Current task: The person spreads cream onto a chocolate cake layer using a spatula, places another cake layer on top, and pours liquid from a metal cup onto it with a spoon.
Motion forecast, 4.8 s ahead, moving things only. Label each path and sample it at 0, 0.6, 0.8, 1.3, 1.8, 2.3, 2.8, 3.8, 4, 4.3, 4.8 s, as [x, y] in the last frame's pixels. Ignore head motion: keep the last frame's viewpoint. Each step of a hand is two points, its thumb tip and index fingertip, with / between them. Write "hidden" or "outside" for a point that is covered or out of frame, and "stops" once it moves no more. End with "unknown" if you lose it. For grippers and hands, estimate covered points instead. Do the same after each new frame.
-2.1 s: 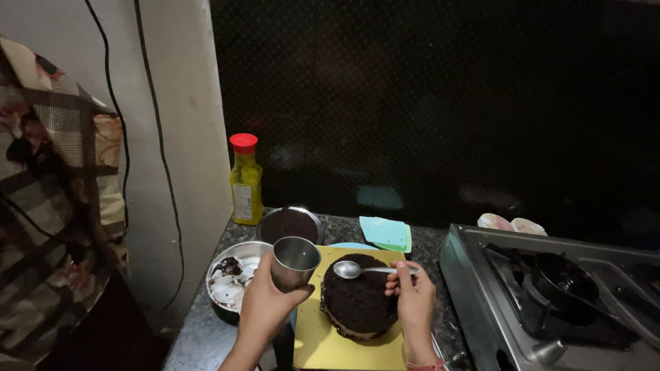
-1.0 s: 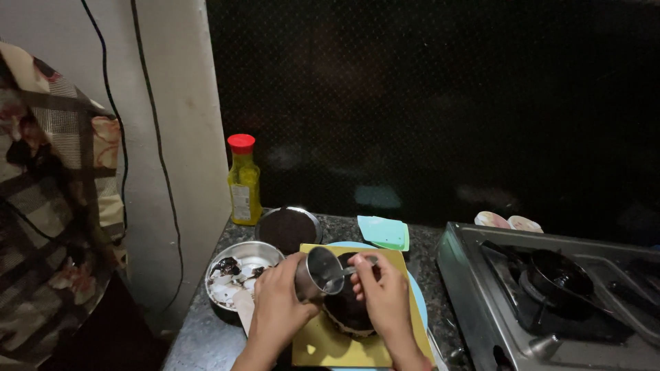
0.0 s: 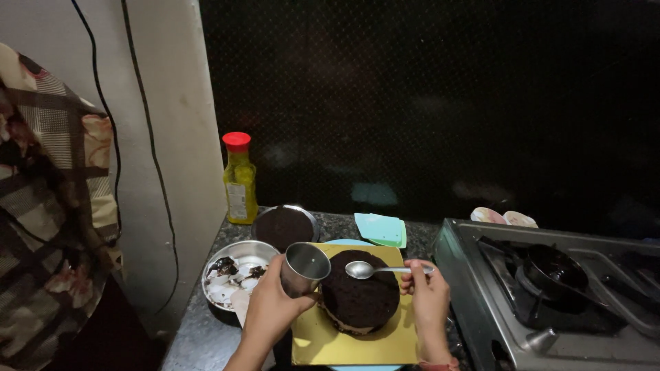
steel cup: [304, 269] [307, 275] [310, 275] [316, 274] [307, 274] [308, 275] [311, 275] [319, 279] [317, 279] stops
metal spoon: [387, 269] [385, 255] [381, 254] [356, 267] [395, 267] [382, 256] [389, 250] [410, 277] [410, 274] [397, 264] [401, 252]
left hand: [313, 300]/[292, 258] [313, 307]/[294, 265] [316, 307]/[298, 259] [316, 308]/[301, 256] [312, 305]/[292, 257] [315, 306]/[291, 258] [314, 307]/[297, 257] [327, 311]/[307, 261] [322, 312]/[305, 265] stops
right hand: [414, 262]/[406, 264] [409, 251]/[400, 250] [410, 250]/[399, 252] [385, 254]/[375, 258] [423, 259]/[415, 261] [406, 250]/[398, 251] [420, 249]/[409, 249] [442, 273]/[431, 273] [437, 271]/[427, 272] [423, 260]/[414, 261] [421, 251]/[413, 250]

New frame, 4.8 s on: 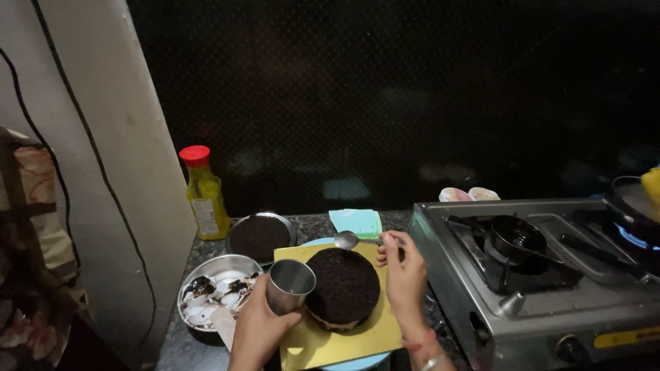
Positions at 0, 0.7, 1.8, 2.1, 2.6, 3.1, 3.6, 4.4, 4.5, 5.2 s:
steel cup: [290, 285] [298, 282] [293, 282] [297, 282] [312, 283] [291, 279] [289, 278] [311, 276] [320, 278] [291, 275]
metal spoon: [369, 241] [356, 259] [367, 244] [372, 247] [350, 273] [396, 267] [379, 252] [345, 269] [342, 272] [406, 263]
left hand: [301, 314]/[277, 272] [307, 315]/[281, 267] [304, 309]/[276, 265] [305, 312]/[279, 265] [315, 317]/[291, 263] [298, 310]/[270, 262] [296, 311]/[270, 264] [313, 310]/[290, 257] [320, 310]/[298, 256] [301, 306]/[271, 262]
right hand: [387, 237]/[381, 237] [390, 248]/[381, 251] [386, 237]/[381, 238] [398, 242]/[387, 242] [378, 260]/[367, 264] [423, 259]/[415, 260] [403, 245]/[396, 248] [363, 257]/[355, 259] [352, 264]/[344, 269] [432, 255]/[424, 257]

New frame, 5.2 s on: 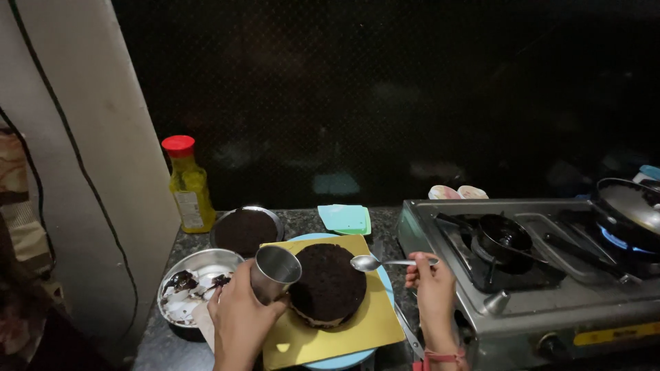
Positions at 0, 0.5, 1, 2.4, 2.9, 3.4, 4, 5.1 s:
steel cup: [275, 272] [272, 275] [274, 272] [277, 278] [281, 278] [303, 286] [277, 283] [302, 288]
metal spoon: [393, 262] [374, 247] [387, 249] [397, 270] [398, 269] [331, 284] [377, 279] [327, 289]
left hand: [285, 303]/[256, 258] [281, 305]/[251, 261] [282, 303]/[253, 257] [282, 312]/[257, 262] [285, 313]/[259, 260] [302, 322]/[282, 262] [284, 317]/[258, 268] [297, 325]/[281, 266]
right hand: [419, 254]/[411, 255] [397, 239]/[390, 241] [408, 243]/[401, 242] [423, 262]/[415, 263] [424, 266]/[416, 265] [342, 270]/[332, 276] [407, 270]/[396, 272] [336, 279]/[328, 281]

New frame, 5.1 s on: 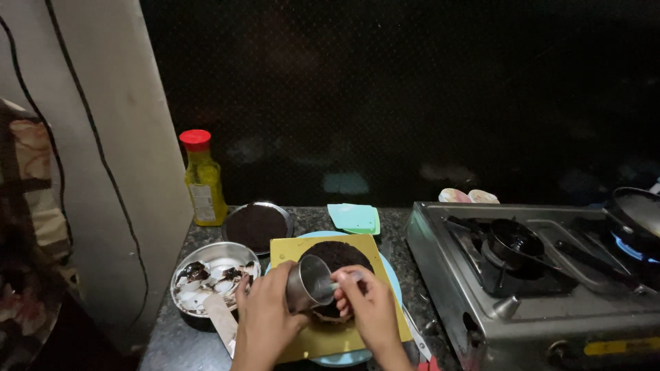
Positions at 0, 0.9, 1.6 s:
steel cup: [309, 283] [283, 280] [285, 279]
metal spoon: [334, 285] [399, 282] [409, 287]
left hand: [303, 319]/[290, 260] [288, 314]/[264, 262] [290, 313]/[266, 261]
right hand: [344, 275]/[336, 277] [426, 278]/[417, 277] [437, 280]/[428, 279]

